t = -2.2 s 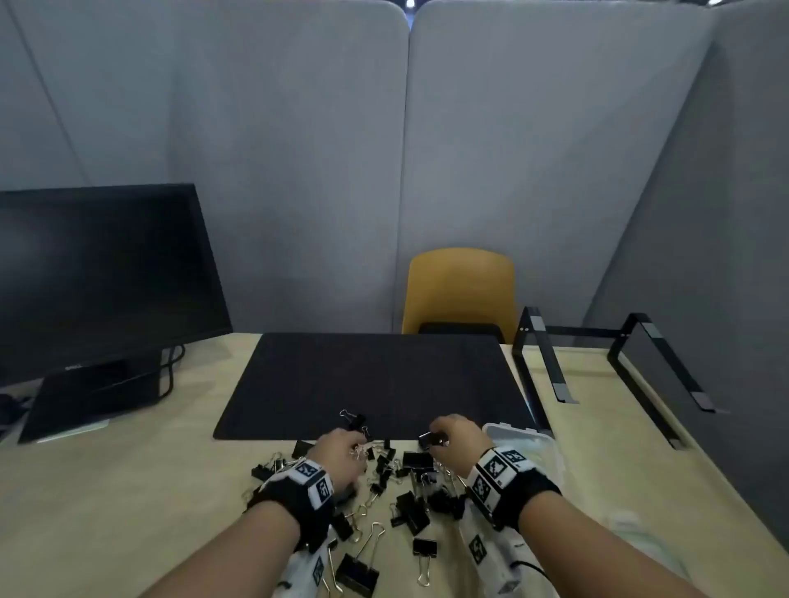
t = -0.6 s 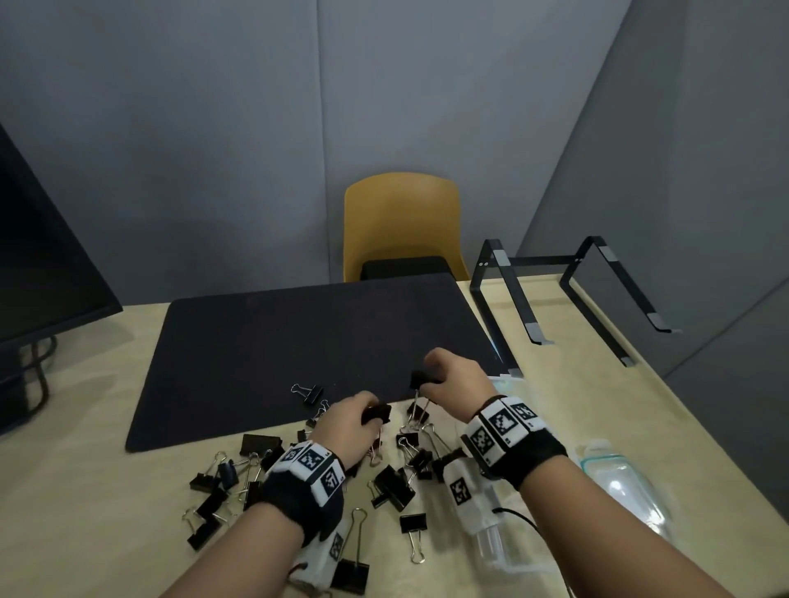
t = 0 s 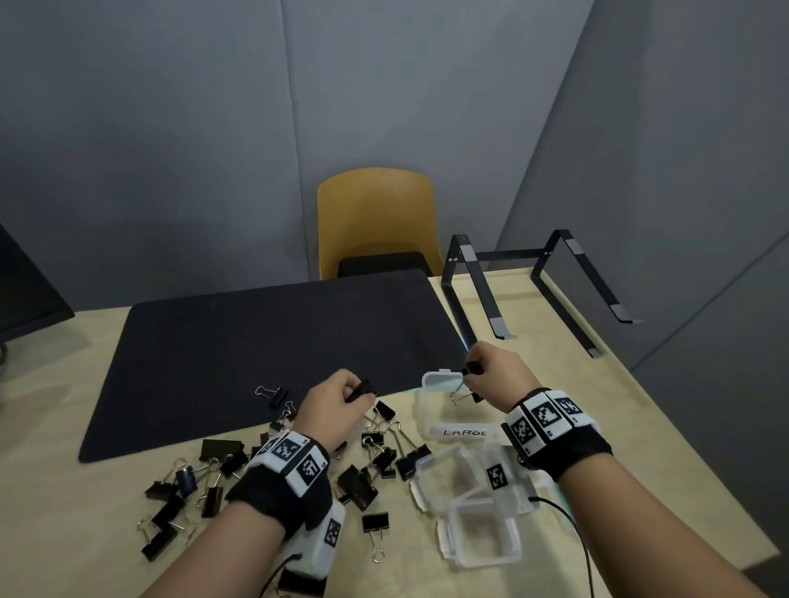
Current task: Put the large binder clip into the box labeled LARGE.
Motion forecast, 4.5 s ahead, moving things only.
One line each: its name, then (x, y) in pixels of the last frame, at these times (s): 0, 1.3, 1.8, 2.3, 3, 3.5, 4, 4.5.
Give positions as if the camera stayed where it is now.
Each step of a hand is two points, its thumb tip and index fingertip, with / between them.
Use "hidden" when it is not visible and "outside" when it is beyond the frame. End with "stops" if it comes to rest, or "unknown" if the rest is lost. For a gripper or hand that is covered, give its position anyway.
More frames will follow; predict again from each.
large black binder clip: (472, 371) (476, 412) (482, 415) stops
large black binder clip: (359, 392) (415, 379) (433, 390) (439, 390) (446, 411) (439, 417) stops
left hand: (372, 392)/(364, 393) (417, 374)/(418, 365) (440, 389)/(435, 378) (447, 389)/(442, 378) (446, 402)/(448, 389) (435, 414)/(442, 398) (431, 416)/(434, 396) (415, 402)/(411, 381)
right hand: (472, 374)/(468, 366) (477, 403)/(486, 372) (486, 411)/(484, 383) (483, 412)/(483, 386) (484, 412)/(482, 389) (483, 411)/(481, 388) (482, 414)/(481, 389) (486, 400)/(486, 368)

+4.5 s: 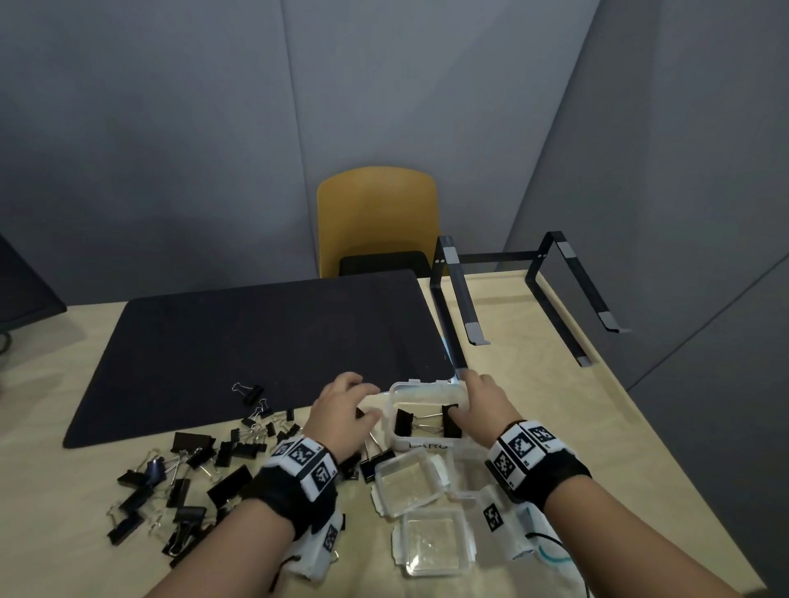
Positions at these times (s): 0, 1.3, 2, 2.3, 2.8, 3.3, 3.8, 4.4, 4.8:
large black binder clip: (376, 465) (346, 472) (401, 403) (438, 391) (459, 414) (457, 420) stops
large black binder clip: (349, 465) (316, 465) (315, 431) (323, 411) (337, 401) (378, 391) (407, 410) stops
left hand: (379, 405)/(380, 384) (323, 482)/(324, 428) (331, 438)/(331, 417) (344, 408)/(342, 417) (357, 393)/(350, 408) (391, 406)/(393, 381) (419, 424)/(424, 400) (410, 417)/(416, 400) (410, 415)/(414, 395)
right hand: (455, 407)/(459, 374) (355, 464)/(367, 440) (389, 411)/(402, 398) (425, 403)/(434, 387) (459, 419)/(450, 403) (462, 417)/(446, 410) (460, 416)/(449, 412) (462, 416)/(448, 414) (464, 409)/(447, 410)

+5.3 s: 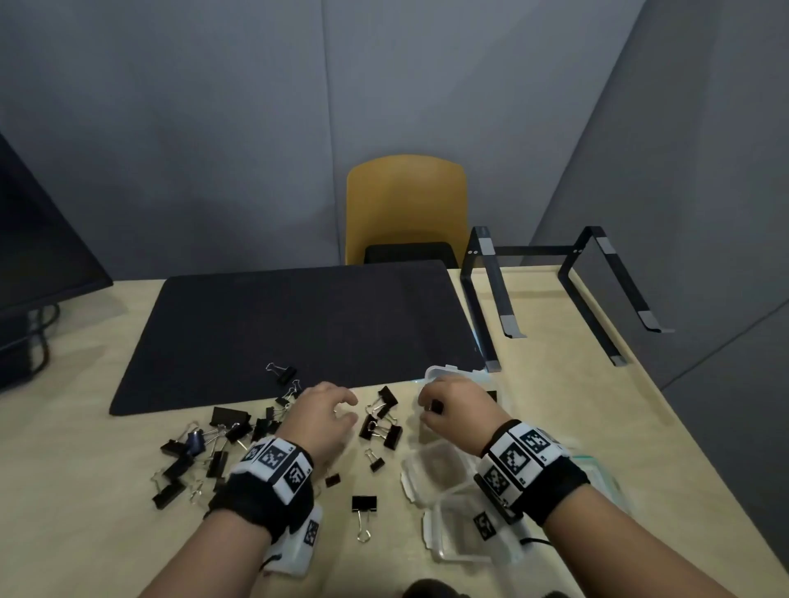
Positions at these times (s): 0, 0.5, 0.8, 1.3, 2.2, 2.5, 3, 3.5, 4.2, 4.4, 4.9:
large black binder clip: (229, 418) (243, 423) (237, 423) (249, 424) (252, 383) (284, 376) (366, 366) (406, 365) (451, 388) (451, 391) (446, 400)
large black binder clip: (265, 459) (265, 459) (263, 462) (281, 455) (314, 423) (357, 405) (478, 378) (493, 400) (490, 400) (490, 400) (486, 406)
left hand: (355, 407)/(359, 398) (244, 429)/(255, 405) (234, 432)/(236, 398) (244, 443)/(245, 409) (258, 390)/(259, 387) (293, 385)/(298, 365) (376, 373)/(378, 360) (417, 375)/(419, 357) (464, 394)/(460, 380) (457, 396)/(459, 375) (460, 405)/(456, 383)
right hand: (422, 407)/(417, 402) (325, 462)/(319, 452) (286, 463)/(270, 444) (286, 464)/(282, 434) (317, 429)/(315, 410) (351, 414)/(342, 385) (465, 378)/(470, 374) (487, 392)/(495, 394) (485, 394)/(494, 388) (485, 394)/(494, 389) (482, 396)/(489, 394)

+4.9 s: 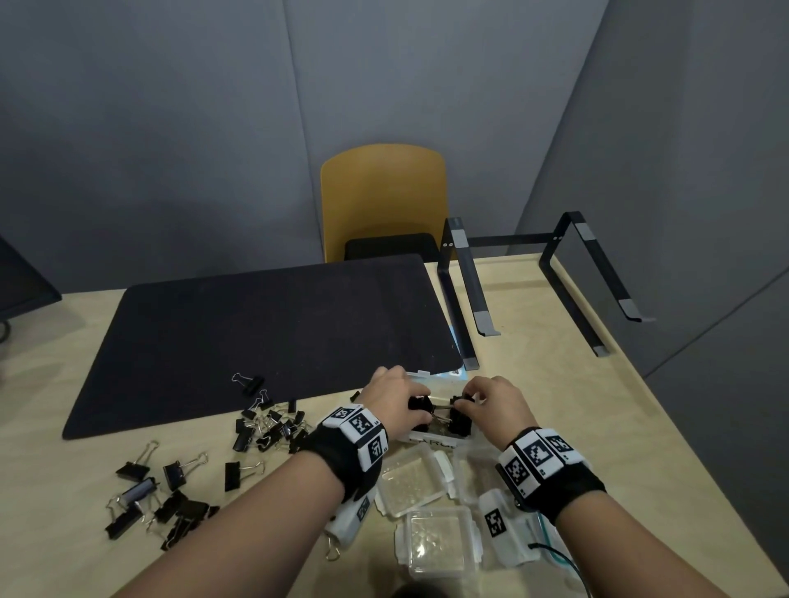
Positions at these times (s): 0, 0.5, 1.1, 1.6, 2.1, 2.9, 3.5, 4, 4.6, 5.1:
large black binder clip: (264, 570) (264, 570) (264, 570) (264, 570) (264, 570) (264, 570) (272, 549) (277, 517) (333, 437) (388, 406)
large black binder clip: hidden hidden hidden hidden hidden hidden (200, 546) (217, 518) (203, 559) (208, 546)
left hand: (433, 410)/(430, 385) (422, 411)/(426, 381) (414, 408)/(423, 392) (412, 402)/(420, 382) (402, 409)/(408, 378) (259, 473)/(276, 458) (201, 560)/(244, 503) (216, 551)/(242, 491) (223, 555)/(241, 511) (198, 587)/(238, 525)
right hand: (456, 398)/(465, 395) (458, 397)/(462, 385) (451, 410)/(455, 389) (450, 410)/(455, 390) (454, 402)/(459, 378) (329, 481)/(330, 470) (267, 570)/(275, 521) (277, 537)/(280, 515) (342, 452)/(337, 430) (402, 420)/(393, 400)

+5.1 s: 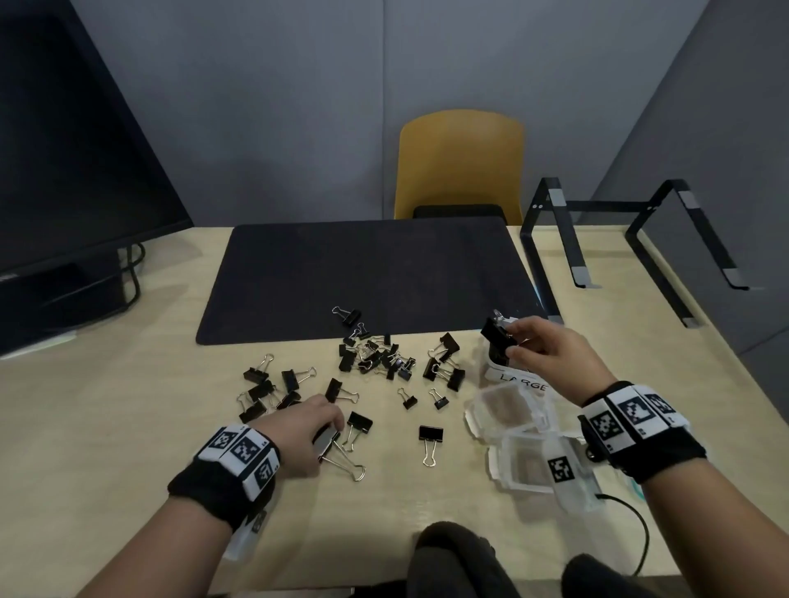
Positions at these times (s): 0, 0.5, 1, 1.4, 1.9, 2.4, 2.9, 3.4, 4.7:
large black binder clip: (498, 335) (556, 323) (538, 357) (527, 360) (531, 358) (540, 360) stops
large black binder clip: (324, 440) (352, 408) (405, 361) (428, 350) (435, 341) (492, 322) (524, 333) (508, 338) (504, 342)
left hand: (321, 468)/(349, 427) (357, 435)/(368, 399) (411, 387)/(425, 354) (436, 377)/(449, 340) (447, 367)/(454, 332) (500, 335)/(502, 319) (543, 349)/(526, 328) (518, 343)/(518, 327) (519, 347)/(519, 328)
right hand: (508, 350)/(502, 331) (567, 339)/(558, 322) (544, 361)/(538, 349) (533, 368)/(529, 369) (518, 358)/(516, 346) (556, 332)/(546, 327) (541, 345)/(531, 332) (551, 345)/(539, 338) (554, 338)/(552, 337)

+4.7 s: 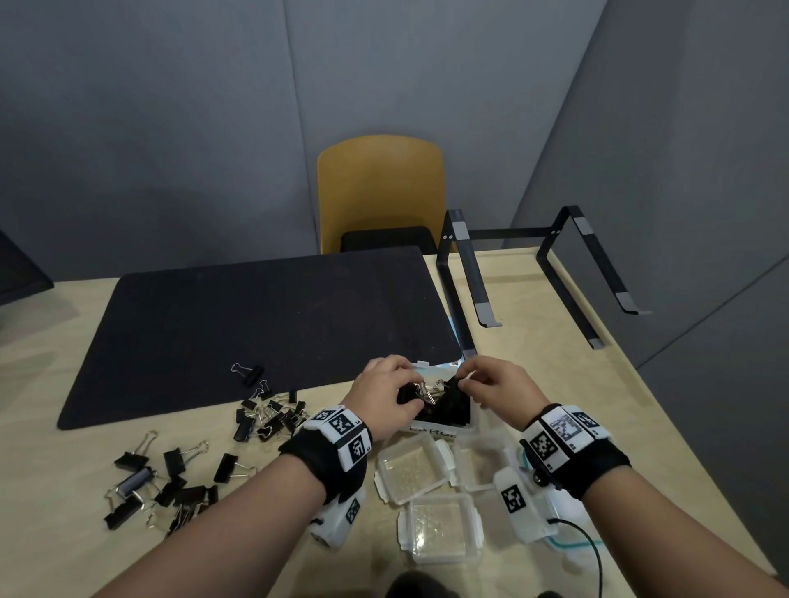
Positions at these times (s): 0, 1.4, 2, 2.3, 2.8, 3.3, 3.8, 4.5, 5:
large black binder clip: (411, 392) (433, 387) stops
left hand: (425, 397)/(426, 374) (435, 380)/(441, 367) (430, 374)/(440, 360) (431, 376)/(439, 363) (433, 403)/(437, 371) (426, 394)/(435, 367) (425, 396)/(439, 377) (429, 405)/(438, 380) (433, 415)/(436, 375)
right hand: (460, 383)/(458, 383) (444, 416)/(444, 390) (452, 412)/(453, 403) (444, 414)/(456, 413) (450, 404)/(455, 407) (460, 394)/(459, 399) (462, 399)/(462, 403) (464, 401)/(460, 401) (457, 410)/(461, 406)

